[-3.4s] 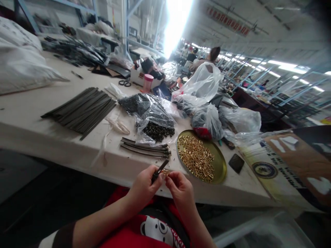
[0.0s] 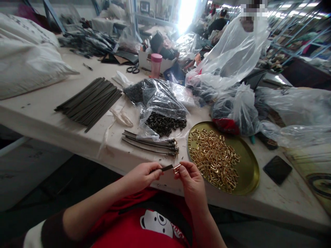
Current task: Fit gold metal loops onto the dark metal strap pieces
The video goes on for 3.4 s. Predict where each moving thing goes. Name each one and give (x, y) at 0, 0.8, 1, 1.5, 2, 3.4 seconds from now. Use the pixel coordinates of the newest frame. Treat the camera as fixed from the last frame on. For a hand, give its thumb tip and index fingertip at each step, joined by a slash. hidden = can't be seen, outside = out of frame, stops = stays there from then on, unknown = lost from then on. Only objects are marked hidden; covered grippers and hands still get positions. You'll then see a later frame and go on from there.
dark strap piece: (164, 169) (163, 171) (162, 173) (164, 172) (165, 175) (162, 186)
gold metal buckle loop: (176, 169) (171, 173) (169, 173) (167, 173) (167, 173) (164, 181)
left hand: (162, 171)/(161, 178) (161, 174)/(160, 181) (160, 175)/(158, 183) (164, 173)/(166, 179) (169, 181)/(170, 179) (165, 186)/(164, 188)
right hand: (181, 166)/(181, 164) (173, 169)/(172, 166) (172, 169)/(170, 167) (170, 169)/(166, 167) (170, 169)/(168, 171) (166, 187)/(165, 188)

